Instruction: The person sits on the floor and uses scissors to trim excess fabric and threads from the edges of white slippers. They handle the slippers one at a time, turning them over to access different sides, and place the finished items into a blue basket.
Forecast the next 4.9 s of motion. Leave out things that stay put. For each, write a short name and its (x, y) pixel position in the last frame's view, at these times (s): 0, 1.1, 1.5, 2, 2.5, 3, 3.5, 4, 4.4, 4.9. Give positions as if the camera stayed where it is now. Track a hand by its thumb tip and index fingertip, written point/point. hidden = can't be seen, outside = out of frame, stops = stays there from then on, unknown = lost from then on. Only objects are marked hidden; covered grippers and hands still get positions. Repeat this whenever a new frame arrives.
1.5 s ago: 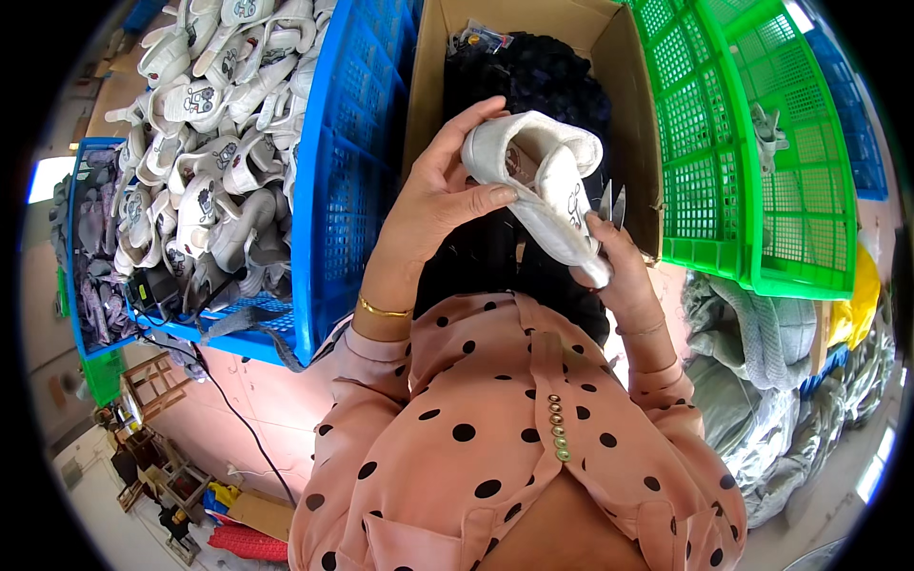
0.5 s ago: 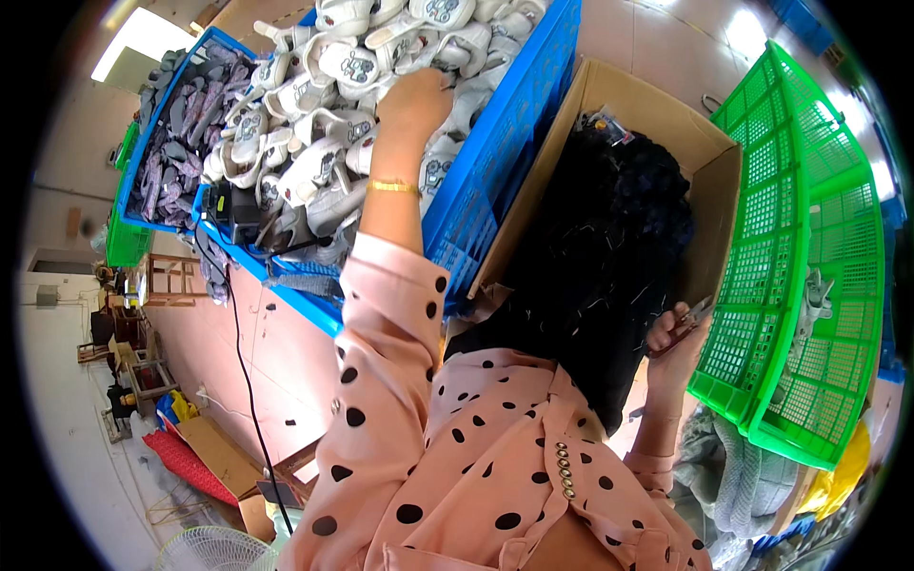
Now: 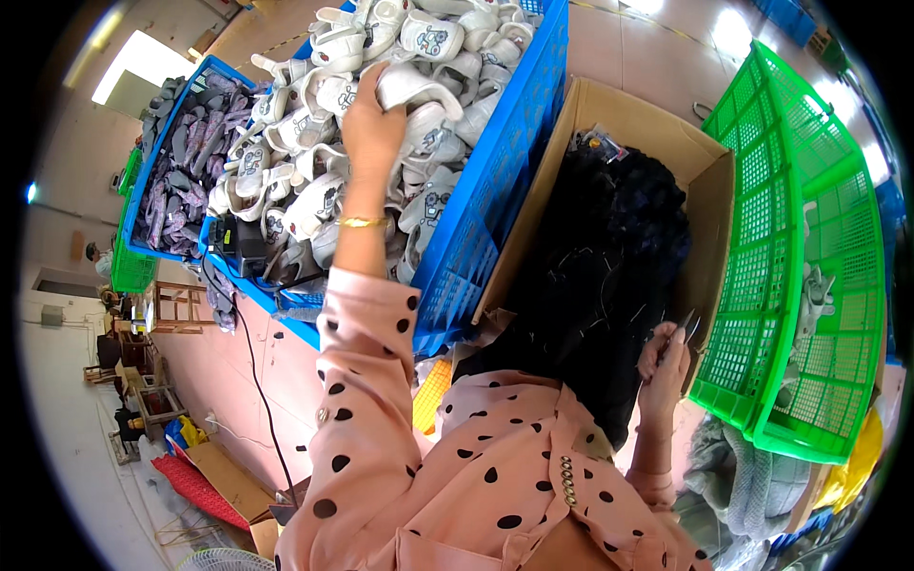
white slipper with cartoon print: (414, 91) (591, 378) (595, 381) (597, 382) (587, 398) (596, 402) (597, 410) (592, 403) stops
small metal thread snips: (680, 334) (620, 372) (621, 370) (618, 365) (628, 380) (642, 399) (637, 417) (629, 407) stops
left hand: (406, 103)/(391, 69) (598, 357)/(609, 350) (609, 350)/(611, 345) (608, 351)/(611, 347) (597, 351)/(605, 335) (559, 526)/(584, 543) (599, 393)/(607, 389) (611, 355)/(609, 366) (588, 387)/(599, 377) (596, 375)/(591, 376)
right hand: (682, 330)/(659, 331) (603, 373)/(610, 359) (615, 377)/(631, 380) (611, 373)/(631, 384) (603, 387)/(623, 373) (625, 402)/(623, 389) (617, 417)/(629, 400) (602, 409)/(616, 387) (602, 404)/(613, 381) (601, 403)/(613, 381)

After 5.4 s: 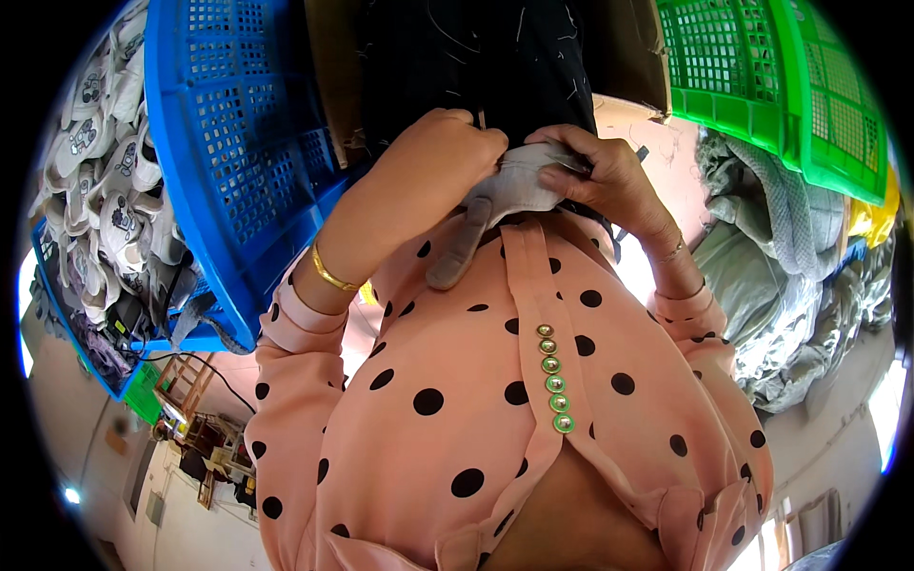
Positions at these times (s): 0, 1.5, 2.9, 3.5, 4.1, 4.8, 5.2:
white slipper with cartoon print: (521, 181) (529, 187) (482, 221) (478, 222) (478, 229) (474, 231) (490, 219)
small metal thread snips: (574, 157) (547, 147) (537, 160) (514, 180) (512, 187) (501, 203) (588, 61)
left hand: (491, 169)/(491, 152) (523, 129)/(511, 162) (469, 159)/(481, 176) (462, 163)/(477, 185) (469, 164)/(480, 192) (479, 163)/(493, 181) (479, 172)/(492, 187)
right hand: (537, 181)/(537, 140) (550, 160)/(591, 150) (513, 188)/(533, 159) (507, 202)/(554, 180) (516, 205)/(559, 190) (492, 210)/(507, 172) (588, 72)/(613, 62)

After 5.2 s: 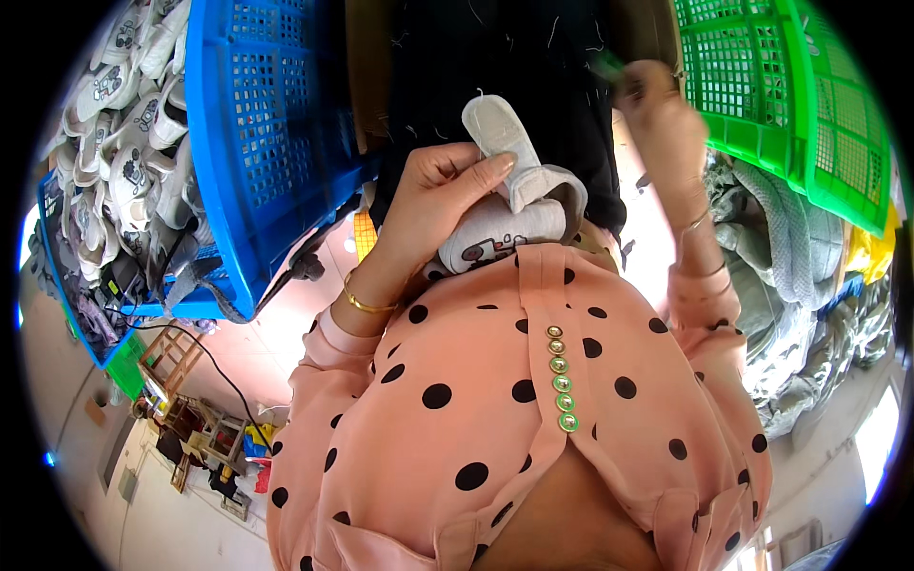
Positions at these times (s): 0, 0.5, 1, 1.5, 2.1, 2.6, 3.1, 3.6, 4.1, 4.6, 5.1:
white slipper with cartoon print: (511, 207) (534, 176) (517, 161) (517, 155) (533, 152) (535, 150) (537, 157) (533, 164) (531, 165) (536, 150) (535, 149)
small metal thread snips: (614, 73) (580, 108) (572, 85) (563, 122) (602, 83) (591, 95) (580, 96) (572, 101) (630, 59) (582, 70) (551, 81)
left hand: (506, 160)/(515, 178) (527, 148)/(511, 157) (480, 109)/(485, 113) (491, 100)/(478, 111) (526, 124)/(522, 101) (529, 99)/(537, 90) (531, 104)/(537, 95) (527, 112)/(533, 102) (519, 127)/(522, 118) (517, 111)/(514, 100) (507, 101)/(505, 96)
right hand: (613, 83)/(637, 76) (546, 120)/(542, 133) (540, 96)/(537, 102) (521, 110)/(531, 110) (566, 85)/(563, 100) (572, 114)/(620, 108) (568, 112)/(621, 115) (563, 113)/(605, 117) (582, 73)/(596, 48) (556, 75)/(572, 64) (549, 97)/(598, 88)

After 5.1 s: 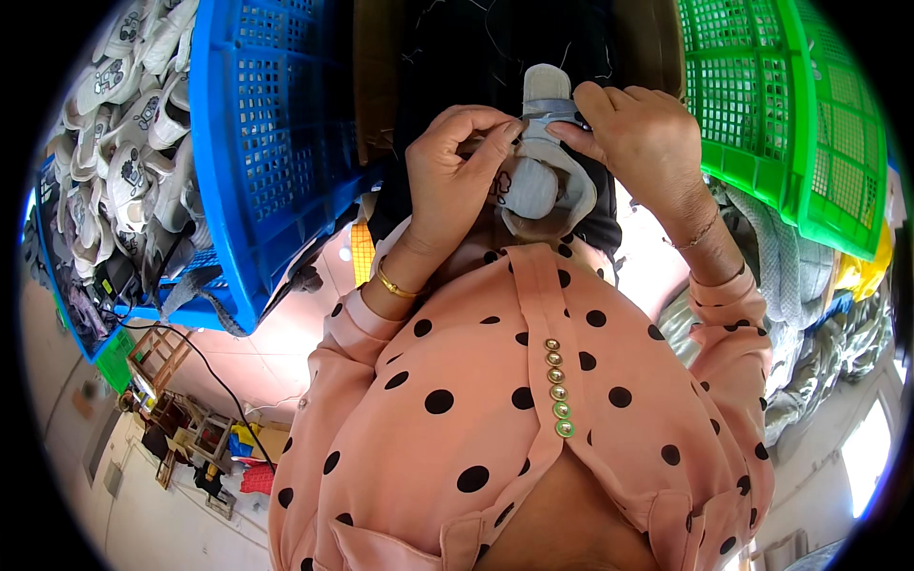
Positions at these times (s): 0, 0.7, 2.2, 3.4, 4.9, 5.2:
small metal thread snips: (560, 111) (586, 80) (657, 97) (609, 113) stops
left hand: (514, 129)/(513, 123) (451, 92)/(451, 86) (535, 95)/(542, 95) (531, 94)/(527, 121) (523, 95)/(523, 127) (529, 106)/(522, 136)
right hand: (556, 128)/(606, 121) (561, 107)/(593, 97) (623, 130)/(667, 96) (596, 138)/(673, 148) (597, 141)/(661, 143) (593, 145)/(666, 160)

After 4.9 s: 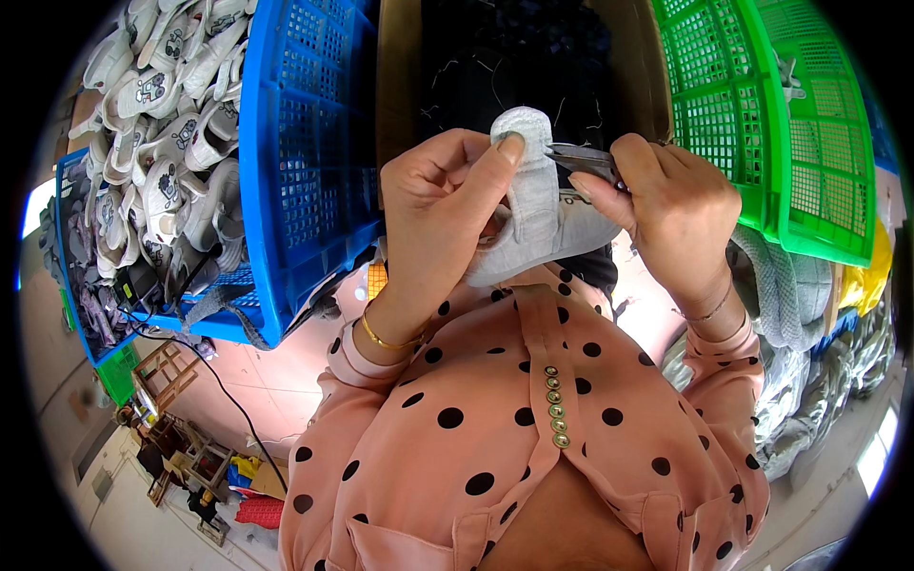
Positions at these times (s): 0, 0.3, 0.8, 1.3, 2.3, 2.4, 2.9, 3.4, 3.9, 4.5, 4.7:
white slipper with cartoon print: (537, 223) (538, 225) (536, 224) (539, 229) (534, 238) (538, 240) (537, 239) (521, 224) stops
small metal thread snips: (587, 160) (588, 161) (586, 160) (585, 156) (660, 103) (608, 165) (578, 158) (585, 182) (574, 190) stops
left hand: (516, 146)/(518, 171) (521, 154)/(517, 178) (509, 151)/(513, 170) (518, 153)/(518, 175) (525, 166)/(528, 188) (530, 170)/(532, 190) (517, 165)/(528, 188) (501, 157)/(511, 179) (495, 152)/(510, 173) stops
right hand: (579, 181)/(632, 178) (576, 184)/(636, 191) (568, 180)/(625, 181) (576, 177)/(627, 171) (610, 111)/(620, 108) (569, 157)/(583, 148) (550, 178)/(550, 199) (561, 207)/(600, 176) (569, 209)/(619, 203) (565, 209)/(619, 210) (563, 214)/(613, 200)

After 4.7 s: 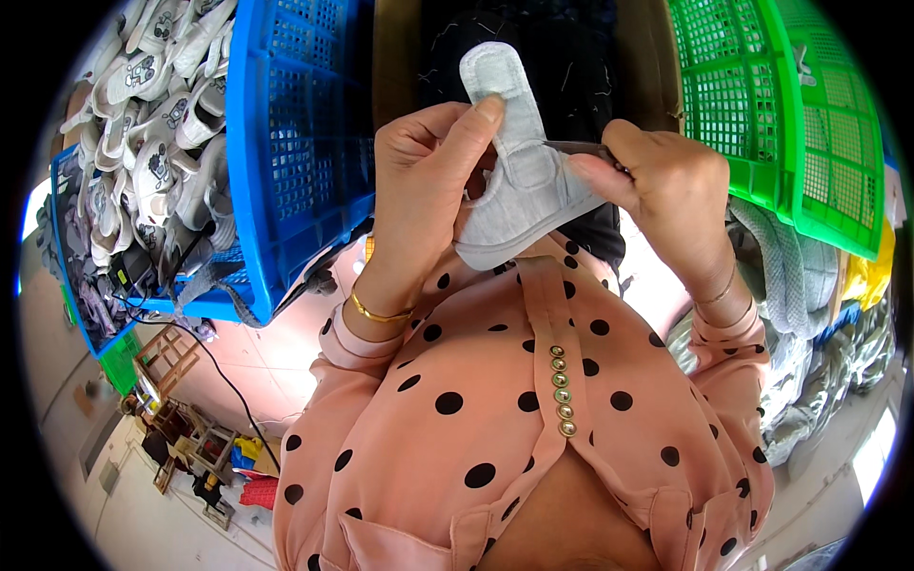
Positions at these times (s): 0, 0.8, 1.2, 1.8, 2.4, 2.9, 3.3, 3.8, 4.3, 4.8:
white slipper with cartoon print: (523, 188) (541, 214) (535, 209) (526, 207) (537, 206) (527, 180) (531, 186) (528, 196) (532, 201) (535, 199)
small metal thread snips: (586, 150) (555, 157) (553, 179) (535, 181) (561, 160) (607, 180) (609, 186) (584, 154) (580, 158) (588, 198)
left hand: (496, 109)/(514, 137) (529, 203)/(529, 190) (513, 176)/(511, 179) (506, 166)/(513, 170) (519, 189)/(512, 157) (496, 155)/(499, 141) (479, 152)/(487, 144) (494, 167)/(468, 134) (537, 196)/(533, 188) (539, 197)/(532, 189)
right hand: (572, 178)/(626, 165) (542, 179)/(542, 194) (552, 193)/(584, 186) (535, 196)/(571, 185) (541, 181)/(545, 192) (578, 197)/(619, 151) (569, 194)/(615, 126) (552, 163)/(570, 124) (547, 168)/(564, 126) (578, 213)/(617, 206)

